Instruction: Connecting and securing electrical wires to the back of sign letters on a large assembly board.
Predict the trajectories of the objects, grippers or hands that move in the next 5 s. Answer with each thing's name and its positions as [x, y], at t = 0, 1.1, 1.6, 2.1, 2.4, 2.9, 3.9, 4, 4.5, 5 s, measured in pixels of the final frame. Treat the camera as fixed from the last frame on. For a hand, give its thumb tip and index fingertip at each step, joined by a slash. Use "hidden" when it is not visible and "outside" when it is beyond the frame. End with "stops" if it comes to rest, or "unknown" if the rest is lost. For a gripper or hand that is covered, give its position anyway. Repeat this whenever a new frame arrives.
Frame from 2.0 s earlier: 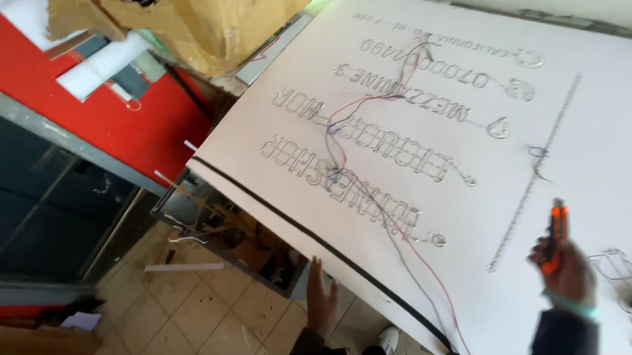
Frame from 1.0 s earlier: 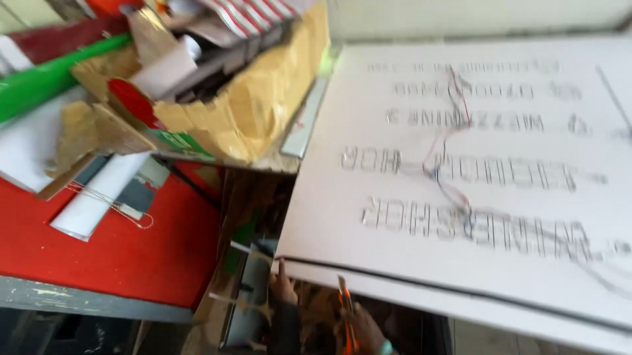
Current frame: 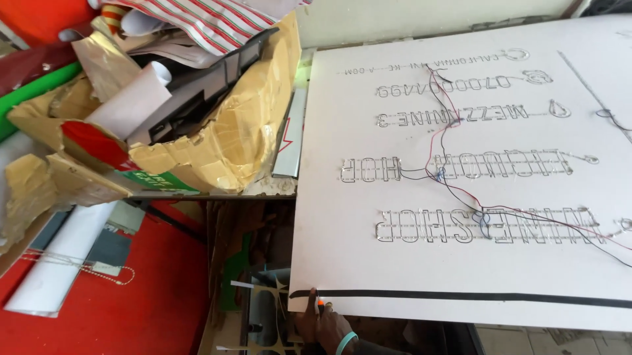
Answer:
orange and black utility knife: [322, 311] [358, 315] [397, 315] [386, 315] [395, 323] [422, 317] [455, 325] [457, 331] [487, 327] [495, 339]
left hand: [306, 308]/[314, 334] [344, 289]/[337, 302] [362, 291]/[360, 299] [372, 293]/[363, 298] [373, 291]/[374, 309] [407, 291]/[401, 299] [435, 298]/[426, 306] [437, 296]/[442, 324] [467, 302]/[469, 319] [470, 300]/[475, 324]
right hand: [321, 315]/[327, 301] [351, 324]/[358, 325] [394, 326]/[388, 314] [383, 322]/[388, 317] [387, 331]/[397, 334] [415, 322]/[423, 321] [446, 332]/[457, 325] [448, 334]/[456, 338] [479, 328]/[490, 324] [488, 346]/[495, 351]

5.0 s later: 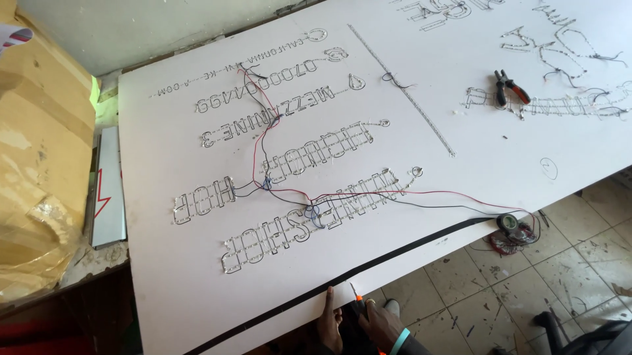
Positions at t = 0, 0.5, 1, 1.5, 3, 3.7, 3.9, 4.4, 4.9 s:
orange and black utility knife: [361, 307] [374, 295] [400, 278] [418, 286] [473, 255] [448, 171] stops
short piece of black tape: hidden hidden hidden hidden hidden outside outside [144, 351] [333, 284]
left hand: [329, 287]/[340, 305] [349, 283]/[351, 286] [353, 280]/[345, 281] [353, 282]/[342, 282] [338, 316]/[331, 314] outside outside outside [337, 308]/[333, 306]
right hand: [360, 314]/[367, 314] [372, 302]/[378, 295] [396, 284]/[403, 284] [413, 293]/[420, 293] [461, 253]/[464, 253] [419, 222]/[420, 213] [450, 241]/[450, 231] [420, 250]/[418, 247] [325, 290]/[337, 300]

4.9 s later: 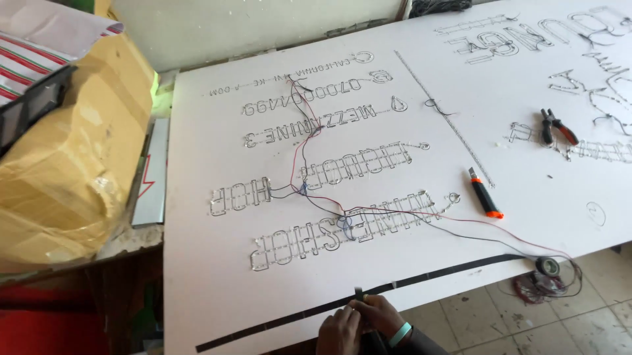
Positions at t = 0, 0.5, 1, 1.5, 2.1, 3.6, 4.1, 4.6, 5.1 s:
short piece of black tape: [358, 295] [378, 265] [360, 255] [360, 226] [314, 189] [310, 190] [304, 191] [301, 187] [315, 189]
red and black wires: [328, 204] [328, 204] [328, 204] [325, 202] [310, 203] [308, 198] stops
left hand: [362, 319]/[357, 316] [373, 272]/[368, 266] [357, 250]/[356, 252] [322, 207]/[321, 208] [301, 193]/[306, 198] [309, 195]/[309, 189] [312, 192]/[308, 189] [312, 190]/[304, 191] [311, 187]/[314, 188]
right hand: [349, 300]/[361, 312] [372, 271]/[366, 278] [357, 264]/[352, 262] [359, 231]/[362, 234] [316, 192]/[314, 190] [304, 188]/[314, 193] [311, 189]/[303, 184] [301, 187]/[303, 187] [308, 170]/[302, 169]

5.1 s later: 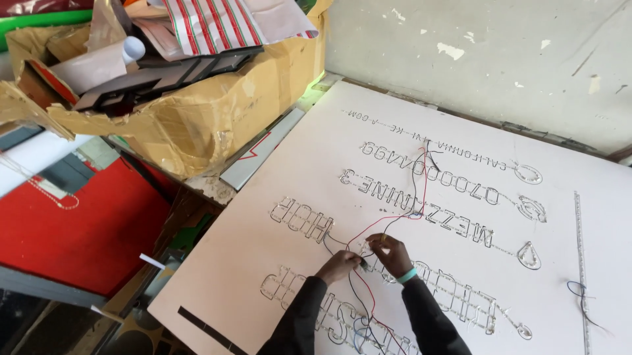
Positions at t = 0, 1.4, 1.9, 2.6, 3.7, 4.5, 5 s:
left hand: [360, 259]/[364, 261] [362, 258]/[367, 263] [360, 267]/[365, 266] [363, 258]/[368, 266] [362, 261]/[363, 265] [361, 273]/[364, 264] [350, 269]/[355, 254]
right hand: [369, 244]/[365, 238] [372, 252]/[368, 246] [365, 252]/[364, 248] [378, 263]/[364, 254] [370, 264]/[362, 255] [364, 262]/[366, 268] [389, 326]/[390, 313]

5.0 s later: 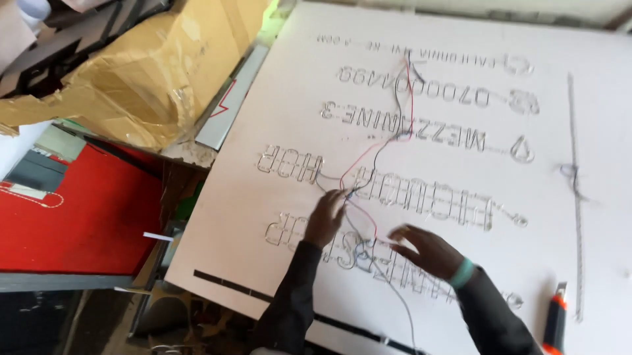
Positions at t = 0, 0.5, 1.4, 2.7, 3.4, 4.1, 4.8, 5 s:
short piece of black tape: [207, 277] [207, 277] [206, 276] [270, 289] [360, 298] [353, 292] [388, 272] [389, 257]
red and black wires: [350, 202] [353, 217] [353, 217] [353, 217] [353, 217] [353, 217] [364, 233] [365, 240]
left hand: [345, 205]/[347, 189] [202, 287]/[200, 278] [203, 270]/[207, 264] [259, 295]/[263, 286] [324, 317]/[327, 318] [352, 288]/[351, 287] [374, 246]/[363, 243] [369, 246]/[367, 247]
right hand: [390, 248]/[389, 236] [354, 350]/[351, 345] outside/[342, 347] [323, 317]/[312, 331] [355, 295]/[345, 294] [354, 296]/[349, 299] [389, 282]/[388, 290] [391, 265]/[390, 273]

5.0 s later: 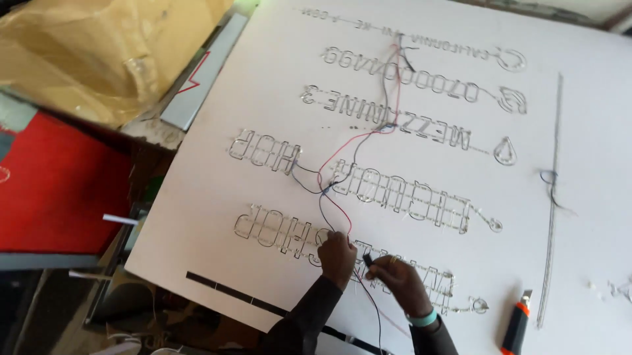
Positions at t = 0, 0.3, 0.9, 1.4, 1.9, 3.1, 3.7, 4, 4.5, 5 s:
short piece of black tape: [367, 259] [363, 230] [350, 237] [350, 236] [350, 238] [359, 240] [352, 241] [347, 233] [349, 233] [355, 241]
right hand: [370, 267]/[368, 274] [365, 234]/[366, 232] [349, 236]/[348, 238] [348, 235]/[348, 238] [352, 236]/[349, 238] [369, 226]/[371, 228] [351, 240]/[349, 240] [342, 227]/[343, 226] [341, 226]/[340, 224] [353, 246]/[349, 243]

